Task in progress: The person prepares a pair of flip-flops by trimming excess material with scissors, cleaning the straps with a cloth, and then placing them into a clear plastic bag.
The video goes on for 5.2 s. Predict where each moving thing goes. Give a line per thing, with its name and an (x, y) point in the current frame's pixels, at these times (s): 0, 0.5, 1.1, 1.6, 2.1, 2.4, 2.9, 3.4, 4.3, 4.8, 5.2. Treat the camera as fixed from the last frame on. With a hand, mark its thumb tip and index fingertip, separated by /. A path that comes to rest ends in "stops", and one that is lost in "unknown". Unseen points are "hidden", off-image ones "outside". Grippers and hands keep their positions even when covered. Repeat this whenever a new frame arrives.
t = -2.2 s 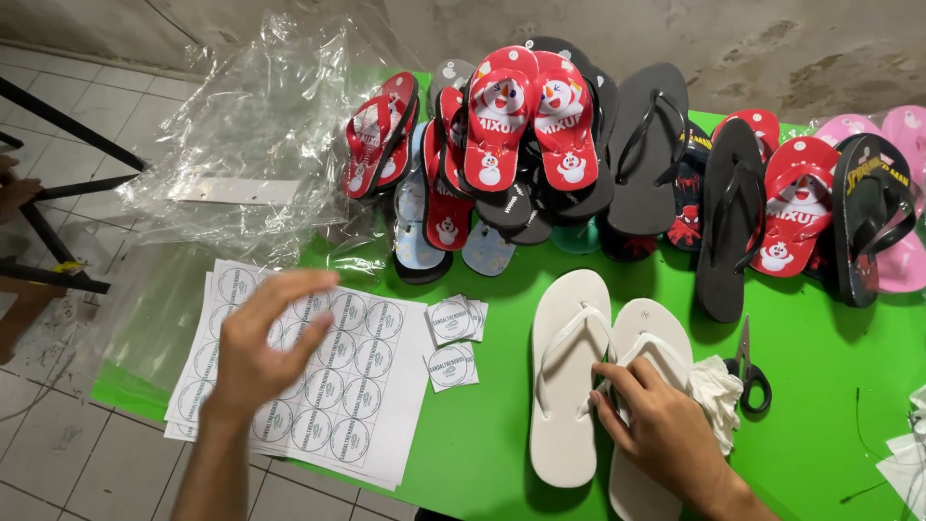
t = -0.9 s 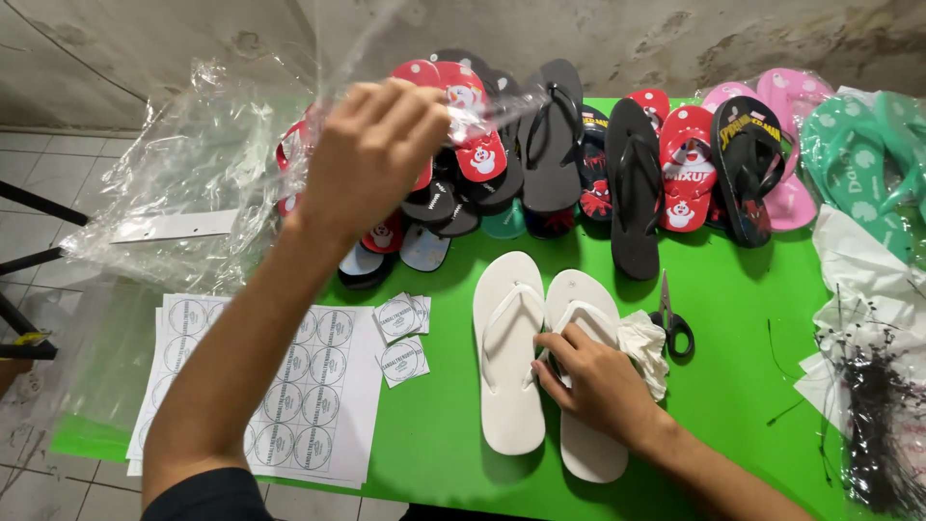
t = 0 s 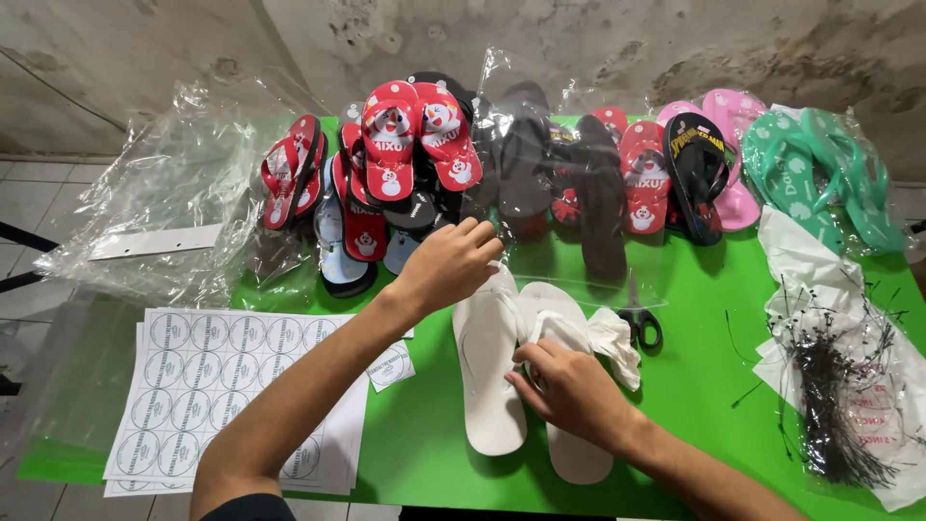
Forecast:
white flip-flop: (489, 362) (489, 362) (489, 362) (489, 362) (489, 362) (489, 362) (489, 362) (489, 362) (505, 374) (488, 369) (499, 372)
thin black tag string: (747, 394) (747, 394) (747, 394) (747, 394) (747, 394) (747, 394) (734, 411) (643, 389) (551, 352) hidden hidden
left hand: (495, 265)/(489, 255) (503, 345)/(502, 294) (494, 441)/(496, 392) (488, 450)/(496, 402) (488, 449)/(495, 402) (488, 447)/(495, 402) (488, 449)/(494, 404) (496, 452)/(499, 408) (490, 376)/(490, 377) (498, 364)/(488, 364) (515, 362)/(524, 350)
right hand: (510, 380)/(520, 363) (638, 393)/(639, 356) (726, 342)/(733, 344) (744, 354)/(750, 350) (848, 260)/(850, 252) (766, 289)/(770, 290) (737, 426)/(733, 403) (653, 413)/(647, 386) (558, 360)/(564, 367) (567, 362)/(569, 368) (552, 358)/(550, 359)

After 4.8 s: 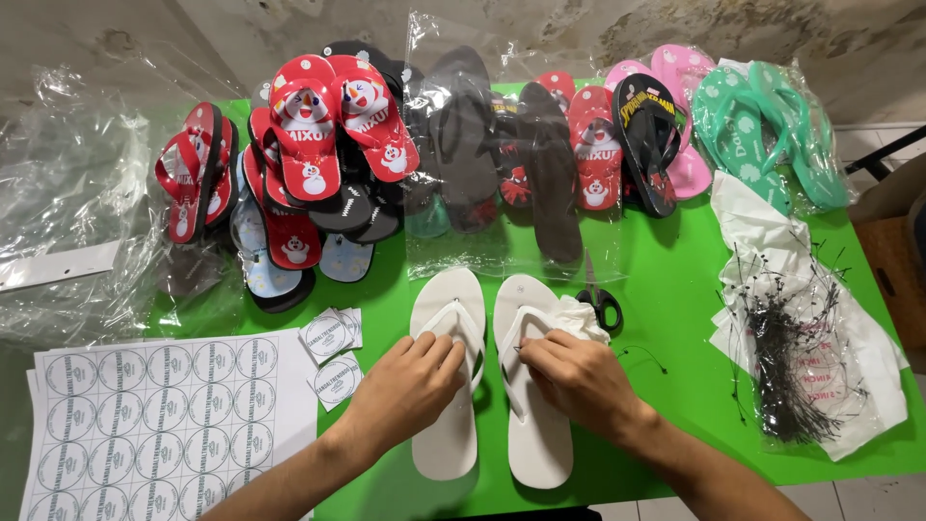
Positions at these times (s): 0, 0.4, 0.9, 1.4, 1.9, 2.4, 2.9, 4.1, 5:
white flip-flop: (446, 373) (458, 373) (451, 370) (457, 371) (457, 366) (462, 373) stops
left hand: (456, 366)/(445, 368) (474, 362)/(482, 347) (476, 359)/(462, 366) (480, 358)/(477, 360) (474, 356)/(470, 355) (480, 377)/(475, 379) (490, 369)/(490, 356) stops
right hand: (528, 356)/(531, 363) (511, 355)/(510, 358) (509, 358)/(510, 352) (511, 353)/(503, 349) (524, 356)/(521, 352) (511, 369)/(503, 349) (508, 372)/(505, 356) stops

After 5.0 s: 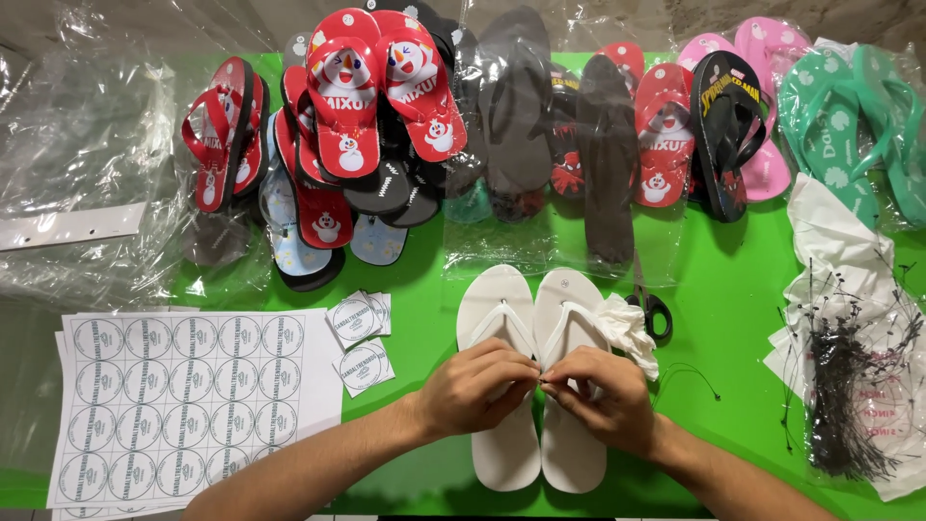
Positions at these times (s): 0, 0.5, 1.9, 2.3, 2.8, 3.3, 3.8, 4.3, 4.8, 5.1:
clear plastic bag: (561, 145) (561, 145) (568, 152) (571, 150) (565, 153) (538, 170) (565, 219) (566, 268) (548, 302) (525, 295)
white flip-flop: (501, 378) (501, 378) (477, 430) (480, 438) (521, 387) (548, 368) (563, 348) (564, 335) (521, 353) (511, 355)
white flip-flop: (572, 379) (572, 379) (542, 403) (548, 404) (582, 364) (609, 338) (630, 325) (640, 311) (586, 332) (569, 337)
thin black tag string: (540, 378) (536, 365) (489, 405) (501, 432) (537, 348) (578, 329) (592, 312) (596, 314) (534, 327) (521, 319)
left hand: (532, 384)/(535, 374) (518, 364)/(525, 360) (497, 252)/(513, 243) (463, 242)/(515, 227) (483, 273)/(530, 269) (489, 329)/(531, 324) (522, 382)/(567, 387) (534, 449)/(563, 446) (483, 508)/(534, 481) (488, 424)/(504, 401)
right hand: (544, 389)/(547, 377) (543, 401)/(548, 378) (514, 503)/(504, 418) outside/(528, 449) (539, 465)/(563, 363) (576, 447)/(608, 350) (601, 418)/(625, 337) (606, 404)/(628, 336) (553, 421)/(556, 339) (538, 414)/(536, 332)

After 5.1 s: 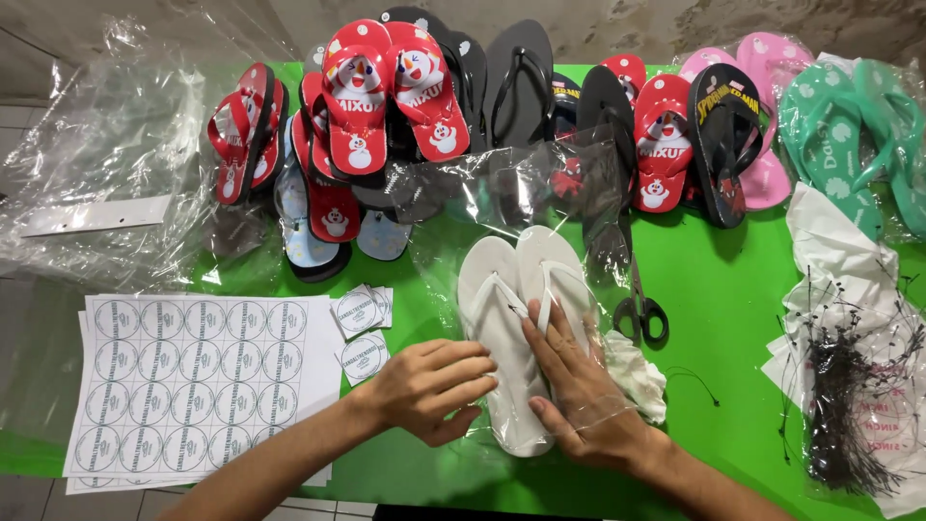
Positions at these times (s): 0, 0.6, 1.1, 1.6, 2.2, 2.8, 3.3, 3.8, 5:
clear plastic bag: (521, 289) (516, 286) (516, 295) (519, 295) (521, 302) (524, 320) (526, 340) (523, 344) (520, 348)
white flip-flop: (503, 344) (504, 342) (502, 345) (503, 345) (507, 347) (506, 365) (510, 383) (501, 388) (497, 391)
white flip-flop: (561, 330) (561, 329) (560, 332) (563, 329) (576, 328) (571, 345) (573, 351) stops
thin black tag string: (514, 310) (512, 337) (521, 352) (521, 349) (524, 349) (523, 371) (531, 381) (524, 378) (522, 374)
left hand: (478, 408)/(495, 387) (482, 389)/(482, 379) (475, 391)/(467, 389) (475, 393)/(472, 391) (479, 390)/(478, 385) (442, 317)/(418, 261) (447, 325)/(450, 284) (438, 329)/(459, 291) (452, 339)/(460, 310)
right hand: (528, 402)/(528, 321) (549, 404)/(542, 315) (548, 376)/(546, 311) (554, 361)/(551, 318) (548, 366)/(558, 301) (559, 394)/(559, 361) (566, 387)/(563, 353) (539, 378)/(559, 365) (537, 375)/(548, 370)

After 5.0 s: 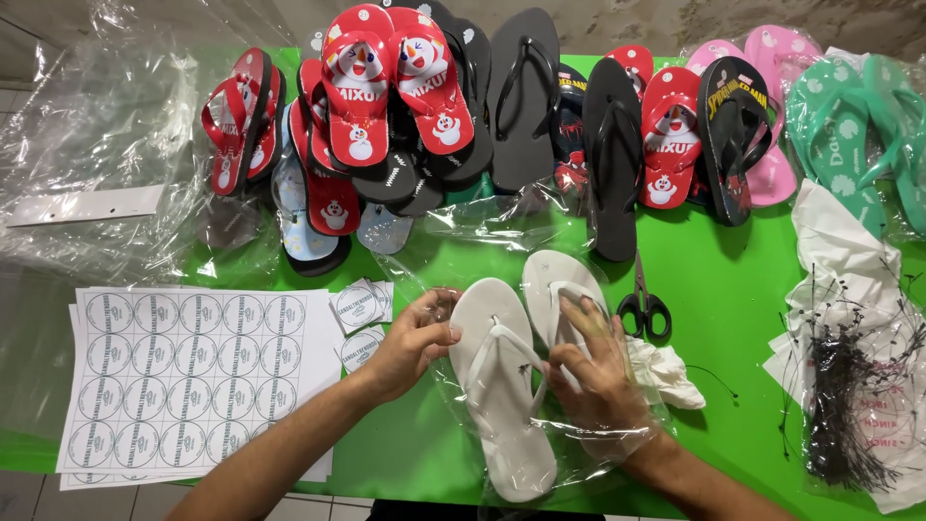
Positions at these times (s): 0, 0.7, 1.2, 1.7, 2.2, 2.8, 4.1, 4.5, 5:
white flip-flop: (501, 388) (502, 387) (510, 379) (515, 357) (498, 350) (488, 340) (490, 339) (481, 339) (475, 346)
white flip-flop: (574, 353) (574, 352) (577, 353) (583, 342) (571, 332) (566, 327) (565, 326) (558, 333) (559, 336)
thin black tag string: (525, 370) hidden hidden hidden hidden hidden (515, 348) (506, 351) (497, 363)
left hand: (455, 334)/(463, 305) (464, 332)/(470, 303) (458, 354)/(492, 311) (469, 388)/(510, 359) (468, 371)/(503, 357) (433, 312)/(439, 257) (419, 310)/(417, 242) (428, 310)/(424, 239) (414, 291)/(399, 231)
right hand: (541, 371)/(552, 367) (530, 383)/(542, 378) (542, 365)/(540, 357) (566, 372)/(553, 347) (533, 382)/(544, 312) (526, 390)/(541, 307) (551, 365)/(529, 323) (531, 394)/(529, 332) (531, 444)/(515, 371)

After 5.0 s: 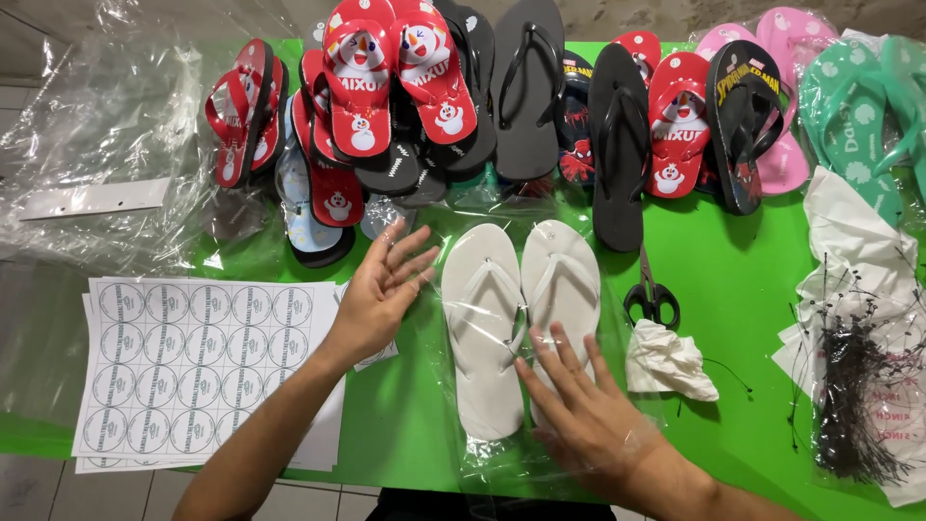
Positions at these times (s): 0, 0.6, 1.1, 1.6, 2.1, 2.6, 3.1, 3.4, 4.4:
clear plastic bag: (524, 340) (526, 344) (522, 346) (523, 348) (510, 349) (510, 349) (510, 349) (506, 346) (515, 362)
white flip-flop: (483, 330) (483, 330) (483, 330) (483, 330) (483, 330) (483, 330) (483, 330) (483, 330) (489, 359)
white flip-flop: (561, 326) (552, 345) (552, 345) (552, 345) (552, 345) (552, 345) (552, 345) (552, 345) (558, 385)
crumpled white cloth: (667, 360) (667, 360) (667, 360) (667, 360) (667, 360) (670, 366) (760, 344) (802, 346) (721, 358)
thin black tag string: (511, 344) (511, 344) (511, 344) (511, 344) (511, 344) (511, 344) (511, 344) (511, 344) (503, 378)
left hand: (416, 281)/(401, 221) (414, 324)/(373, 254) (456, 431)/(466, 430) (433, 423)/(439, 430) (376, 407)/(385, 401) (401, 440)/(383, 416) (392, 426)/(379, 384) (417, 416)/(401, 370) (411, 424)/(420, 387)
right hand: (533, 433)/(517, 361) (695, 418)/(702, 402) (650, 417)/(652, 395) (639, 426)/(651, 396) (620, 446)/(634, 412) (682, 402)/(699, 352) (760, 367)/(767, 342) (803, 352)/(812, 333) (692, 374)/(708, 359)

